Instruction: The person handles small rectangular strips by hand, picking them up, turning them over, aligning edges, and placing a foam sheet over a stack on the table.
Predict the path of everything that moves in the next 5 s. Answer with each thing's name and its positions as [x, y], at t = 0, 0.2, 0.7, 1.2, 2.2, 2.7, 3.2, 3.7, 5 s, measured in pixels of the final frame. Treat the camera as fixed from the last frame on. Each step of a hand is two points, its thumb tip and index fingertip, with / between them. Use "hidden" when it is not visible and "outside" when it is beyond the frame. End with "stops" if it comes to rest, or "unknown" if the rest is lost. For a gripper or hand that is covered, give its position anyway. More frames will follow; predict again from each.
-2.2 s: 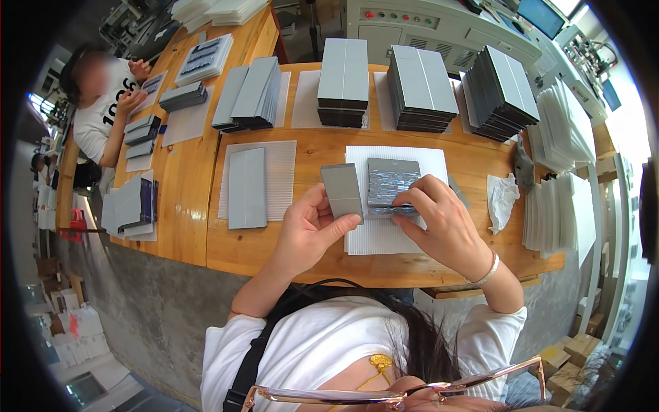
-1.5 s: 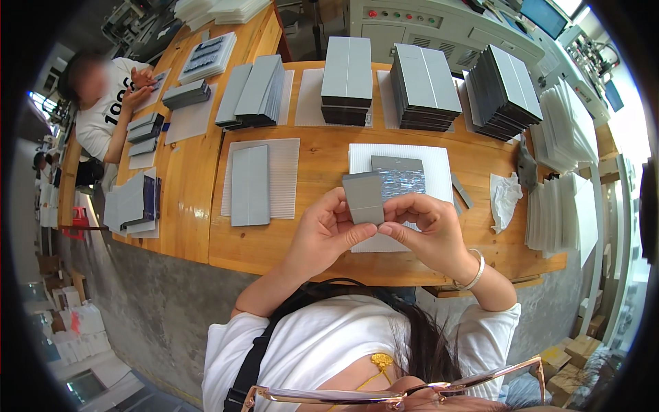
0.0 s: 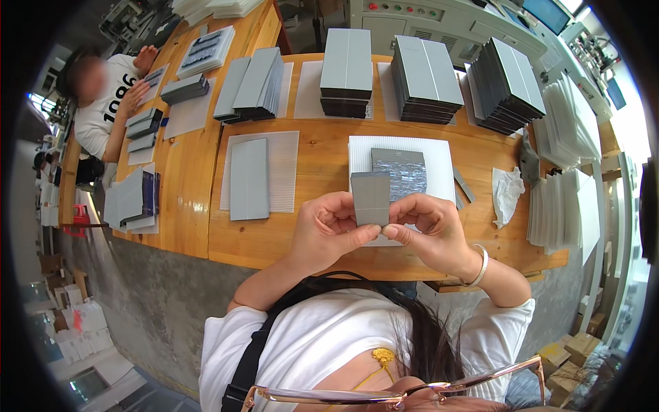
bundle of gray rectangular strips: [371, 200] [352, 187] [333, 181] [353, 191] [367, 196] [371, 204] [329, 182] [342, 184] [372, 204]
narrow gray strip packet: hidden [397, 193] [399, 208] [397, 208] hidden hidden hidden hidden hidden
left hand: [373, 230]/[374, 205] [363, 217]/[362, 195] [345, 209]/[343, 188] [363, 222]/[361, 197] [371, 225]/[372, 199] [373, 231]/[373, 205] [343, 213]/[341, 187] [352, 215]/[349, 188] [372, 232]/[371, 210]
right hand: [390, 230]/[388, 216] [399, 223]/[397, 209] [427, 217]/[425, 205] [402, 218]/[404, 195] [385, 225]/[384, 207] [387, 231]/[385, 215] [422, 224]/[422, 213] [411, 225]/[413, 204] [387, 234]/[384, 216]

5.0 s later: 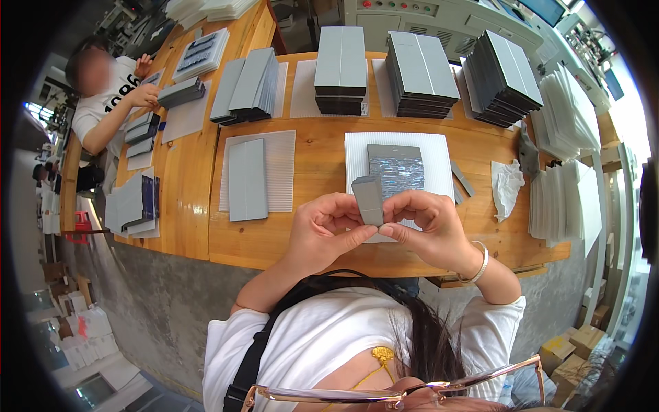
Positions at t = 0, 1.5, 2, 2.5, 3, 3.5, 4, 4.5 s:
bundle of gray rectangular strips: [369, 201] [330, 216] [299, 236] [319, 224] [353, 208] [382, 205] [375, 193] [388, 199]
left hand: [370, 228]/[369, 206] [316, 235]/[317, 216] [285, 245]/[287, 238] [321, 251]/[319, 232] [359, 240]/[355, 210] [374, 238]/[374, 213] [372, 229]/[370, 204] [378, 232]/[378, 204]
right hand: [385, 230]/[382, 212] [421, 236]/[419, 202] [418, 275]/[415, 263] [379, 270]/[375, 251] [371, 246]/[371, 221] [390, 235]/[392, 219] [385, 226]/[387, 209] [393, 229]/[395, 214]

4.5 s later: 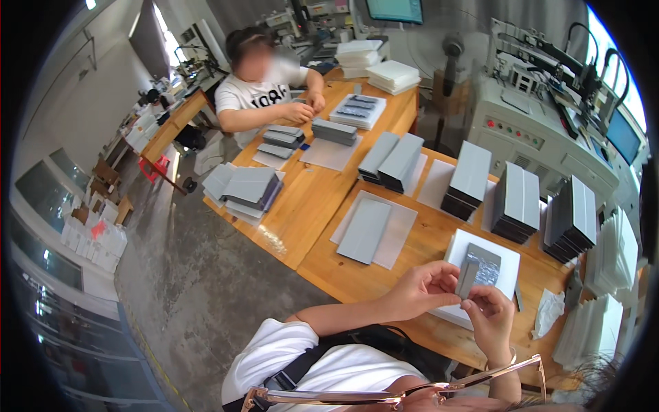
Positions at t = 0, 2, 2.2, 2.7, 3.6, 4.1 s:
bundle of gray rectangular strips: [467, 279] [491, 290] [492, 299] [483, 301] [490, 308] [485, 326]
narrow gray strip packet: hidden [455, 271] [458, 282] [462, 294] hidden hidden
left hand: [454, 299]/[460, 280] [467, 291]/[468, 277] [469, 299]/[470, 286] [444, 298]/[452, 281] [473, 323]/[485, 300] [487, 324]/[489, 319]
right hand: [461, 303]/[468, 292] [478, 302]/[479, 293] [477, 307]/[482, 296] [484, 311]/[491, 303] [486, 329]/[489, 316] [496, 359]/[496, 345]

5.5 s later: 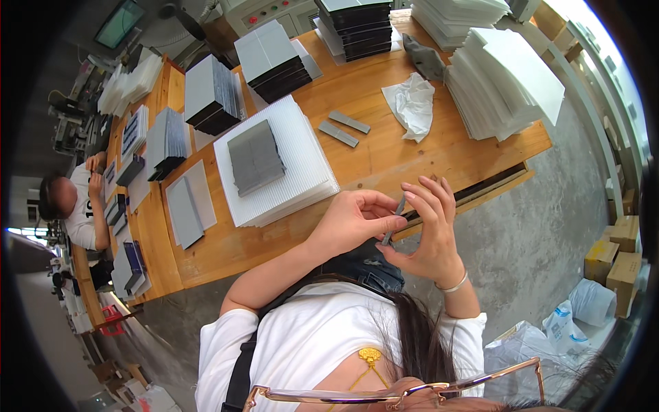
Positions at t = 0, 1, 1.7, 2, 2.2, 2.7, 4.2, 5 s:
bundle of gray rectangular strips: [393, 221] [400, 194] [407, 199] [405, 198] [404, 197] [402, 194] [397, 179] [388, 162]
left hand: [400, 220]/[396, 210] [385, 205]/[382, 199] [390, 211]/[391, 198] [387, 216]/[387, 206] [388, 216]/[389, 208] [391, 210]/[392, 201] [399, 192]/[406, 187] [396, 173]/[402, 168]
right hand: [388, 241]/[408, 195] [397, 218]/[438, 190] [397, 217]/[403, 205] [398, 217]/[403, 206] [397, 218]/[401, 204] [400, 209]/[401, 200] [409, 218]/[405, 208] [409, 202]/[417, 192]

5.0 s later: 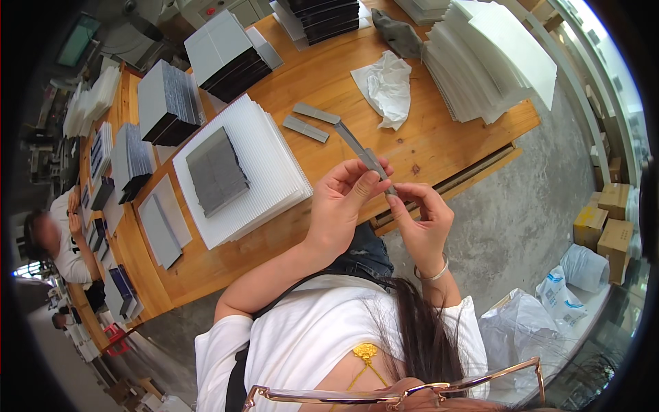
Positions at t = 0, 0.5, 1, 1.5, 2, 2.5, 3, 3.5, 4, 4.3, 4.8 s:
bundle of gray rectangular strips: [364, 158] [363, 156] [362, 156] [360, 155] [360, 154] [364, 156] [361, 157] [353, 188] [314, 259] [196, 275] [182, 224]
single thin gray strip: hidden hidden hidden [388, 171] [386, 172] [431, 198] hidden hidden hidden hidden hidden
thin gray strip packet: hidden hidden hidden hidden hidden hidden [383, 177] [393, 176] [386, 175] [292, 205] [230, 207]
left hand: [373, 172]/[379, 164] [371, 172]/[377, 162] [371, 171]/[378, 162] [367, 171]/[376, 165] [368, 171]/[376, 164] [371, 169]/[382, 163] [375, 178]/[383, 167] [369, 207]/[369, 197] [323, 278]/[322, 265] [229, 280]/[222, 272] [201, 253]/[196, 247]
right hand: [391, 199]/[398, 188] [396, 191]/[402, 188] [394, 189]/[402, 185] [400, 187]/[404, 186] [402, 184]/[403, 183] [457, 197]/[462, 187] [398, 197]/[397, 189] [408, 189]/[410, 179] [411, 181]/[411, 172] [326, 197]/[318, 187] [249, 200]/[237, 187]

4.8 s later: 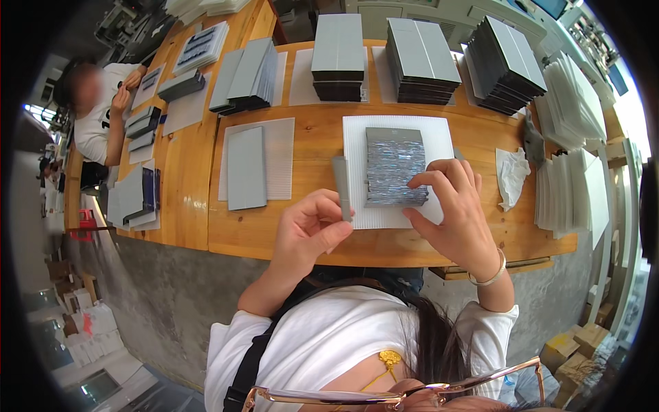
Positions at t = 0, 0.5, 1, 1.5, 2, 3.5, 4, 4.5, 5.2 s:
bundle of gray rectangular strips: [342, 188] [408, 229] [428, 267] [448, 303] [445, 292] [394, 210] hidden hidden hidden
left hand: [347, 229]/[344, 220] [383, 247]/[388, 252] [400, 280]/[411, 265] [418, 288]/[425, 279] [425, 282]/[430, 282] [371, 226]/[364, 203] [369, 224]/[363, 196] [372, 236]/[363, 142] [267, 243]/[347, 225]
right hand: [418, 208]/[422, 193] [402, 239]/[405, 234] [418, 278]/[420, 264] [440, 310]/[447, 303] [495, 315]/[496, 306] [416, 221]/[416, 203] [426, 222]/[435, 200] [472, 198]/[458, 137] [441, 260]/[446, 237]

